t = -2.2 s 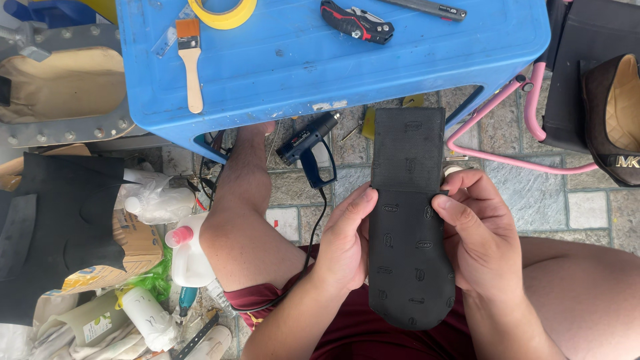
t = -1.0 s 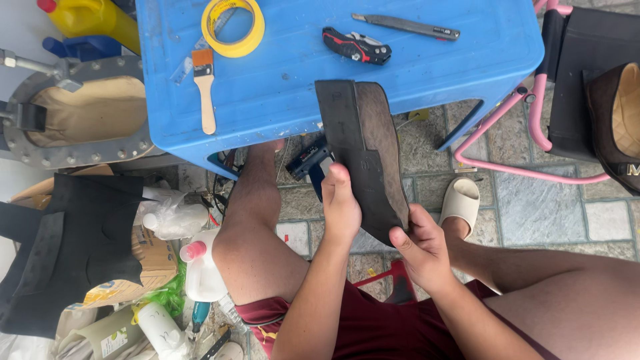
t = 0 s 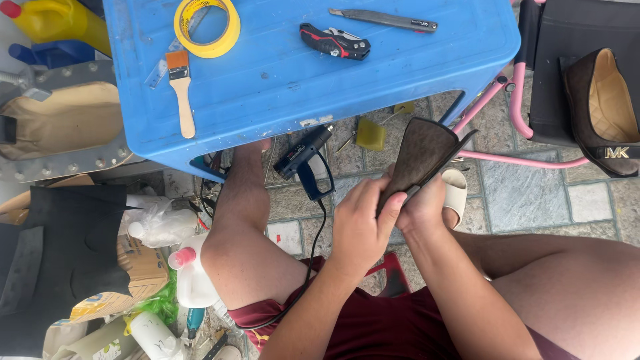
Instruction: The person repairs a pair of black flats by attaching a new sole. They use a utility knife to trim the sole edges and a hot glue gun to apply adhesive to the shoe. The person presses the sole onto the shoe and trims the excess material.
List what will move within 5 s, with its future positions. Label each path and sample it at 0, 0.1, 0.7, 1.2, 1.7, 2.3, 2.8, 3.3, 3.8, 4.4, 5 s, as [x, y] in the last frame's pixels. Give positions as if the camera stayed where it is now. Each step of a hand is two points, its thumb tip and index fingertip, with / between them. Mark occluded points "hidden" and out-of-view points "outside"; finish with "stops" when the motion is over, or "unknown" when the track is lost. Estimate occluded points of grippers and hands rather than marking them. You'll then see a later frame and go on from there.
brown MK flat shoe with black sole: [418, 165] [419, 166] [387, 178] [341, 184] [378, 227] [395, 219] [410, 241] [406, 235] [407, 232] [389, 220] [380, 214]
left hand: [404, 196]/[390, 182] [402, 189]/[390, 179] [362, 173]/[370, 174] [307, 177]/[317, 127] [326, 204]/[354, 149] [399, 247]/[374, 181] [413, 262]/[395, 211] [402, 253]/[387, 202] [390, 243]/[374, 194] [391, 236]/[381, 191] [373, 240]/[373, 206]
right hand: [422, 156]/[406, 159] [422, 156]/[405, 156] [402, 188]/[399, 173] [362, 259]/[366, 202] [376, 251]/[360, 219] [406, 241]/[408, 224] [392, 235]/[409, 207] [390, 234]/[410, 203] [387, 232]/[404, 197] [388, 219]/[396, 196] [381, 219]/[393, 173]

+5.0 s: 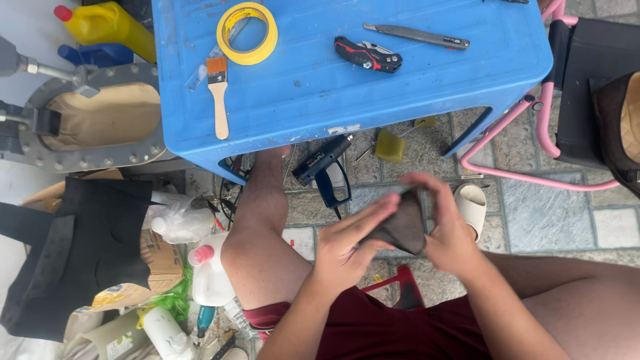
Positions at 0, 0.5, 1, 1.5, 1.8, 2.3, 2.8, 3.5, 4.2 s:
brown MK flat shoe with black sole: [402, 222] [434, 211] [429, 202] [439, 199] [428, 210] [430, 236] [414, 232] [407, 249] [424, 254]
left hand: [395, 248]/[397, 214] [390, 259]/[401, 225] [408, 244]/[412, 212] [419, 263]/[419, 202] [398, 247]/[410, 191] [405, 251]/[411, 206] [405, 220]/[394, 185] [413, 255]/[408, 208] [411, 264]/[418, 225]
right hand: [401, 228]/[415, 182] [449, 211]/[441, 184] [415, 220]/[434, 199] [421, 229]/[436, 209] [416, 239]/[431, 210] [438, 212]/[452, 178] [431, 222]/[441, 199] [410, 244]/[424, 224] [410, 253]/[433, 235]

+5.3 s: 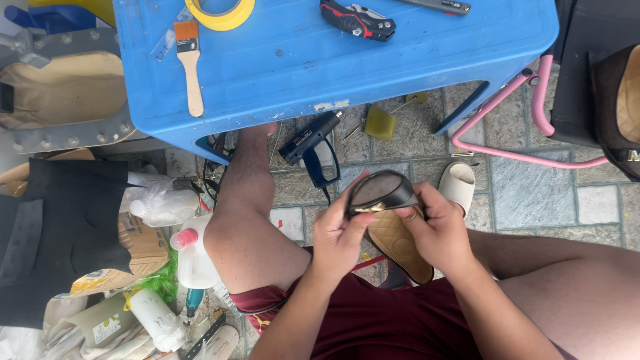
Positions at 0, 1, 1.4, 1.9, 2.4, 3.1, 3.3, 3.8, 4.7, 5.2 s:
brown MK flat shoe with black sole: [388, 215] [404, 216] [424, 200] [428, 200] [454, 201] [447, 218] [449, 212] [500, 215] [514, 190] [513, 191]
left hand: [372, 221]/[368, 178] [377, 227]/[384, 179] [397, 231]/[396, 182] [397, 234]/[396, 195] [402, 225]/[395, 201] [392, 244]/[393, 231] [390, 242]/[396, 224] [417, 244]/[420, 218] [443, 234]/[426, 213] [446, 226]/[418, 211]
right hand: [400, 211]/[403, 199] [399, 213]/[404, 187] [412, 200]/[424, 175] [408, 202]/[411, 184] [404, 217]/[407, 201] [420, 228]/[415, 207] [426, 224]/[417, 205] [449, 234]/[442, 211] [427, 222]/[443, 194] [424, 222]/[440, 198]

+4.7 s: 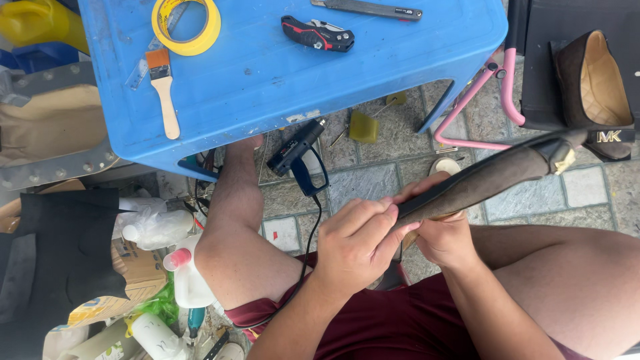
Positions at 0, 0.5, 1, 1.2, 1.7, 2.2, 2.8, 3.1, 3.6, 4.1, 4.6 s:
brown MK flat shoe with black sole: [480, 182] [479, 183] [487, 194] [496, 200] [373, 240] [381, 214] [397, 217] [370, 222] [376, 223] [378, 212] [364, 212]
left hand: [416, 230]/[397, 211] [418, 222]/[390, 210] [414, 215]/[403, 187] [418, 213]/[407, 181] [351, 193]/[357, 169] [367, 232]/[362, 174] [403, 249]/[398, 215] [365, 229]/[362, 194] [371, 210]/[360, 172] [382, 225]/[369, 177] [362, 205]/[356, 171]
right hand: [405, 219]/[418, 191] [402, 220]/[415, 196] [408, 213]/[424, 193] [409, 210]/[427, 192] [395, 208]/[408, 189] [414, 212]/[400, 179] [424, 211]/[415, 186] [410, 217]/[395, 182] [384, 213]/[391, 170] [406, 218]/[399, 177] [378, 221]/[382, 182]

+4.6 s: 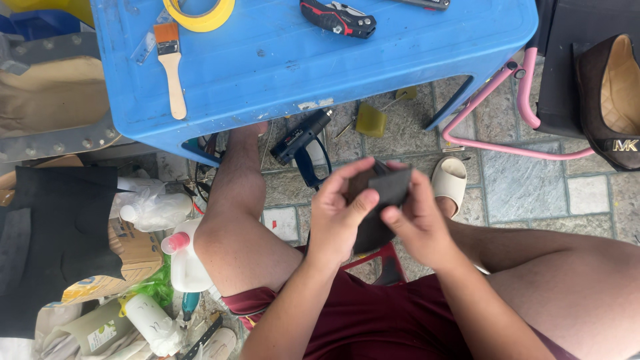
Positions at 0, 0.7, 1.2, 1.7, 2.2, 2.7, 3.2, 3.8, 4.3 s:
brown MK flat shoe with black sole: [376, 205] [386, 175] [372, 169] [333, 184] [357, 208] [378, 233] [379, 243] [387, 243] [382, 233]
left hand: [376, 197]/[370, 162] [327, 226]/[332, 192] [311, 193]/[290, 151] [282, 177]/[285, 155] [353, 221]/[331, 170] [385, 257]/[375, 212] [383, 244]/[373, 219] [384, 242]/[376, 219] [379, 241]/[375, 202]
right hand: [389, 215]/[396, 175] [479, 184]/[408, 138] [486, 182]/[425, 142] [446, 200]/[399, 164] [367, 226]/[360, 205] [381, 221]/[396, 201] [381, 231]/[389, 214] [377, 227]/[391, 216] [383, 223]/[390, 205]

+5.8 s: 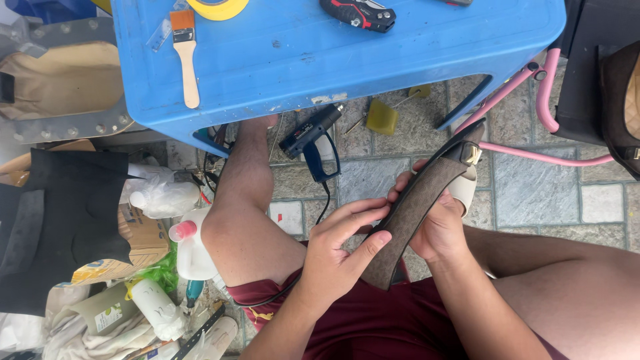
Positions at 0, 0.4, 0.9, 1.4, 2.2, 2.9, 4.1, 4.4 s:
brown MK flat shoe with black sole: [420, 203] [424, 203] [376, 172] [380, 169] [227, 56] [177, 49] [137, 35] [137, 35]
brown MK flat shoe with black sole: [622, 110] [622, 110] [622, 110] [622, 110] [622, 110] outside [312, 164] [274, 161]
left hand: [390, 237]/[388, 210] [397, 268]/[385, 209] [356, 209]/[338, 188] [358, 195]/[344, 178] [206, 83]/[193, 75] [178, 79]/[146, 63] [317, 208]/[321, 169] [289, 182]/[266, 152]
right hand: [422, 189]/[419, 168] [435, 180]/[430, 162] [373, 197]/[375, 178] [370, 186]/[373, 171] [591, 158]/[607, 136] outside [423, 4]/outside [375, 33]/outside

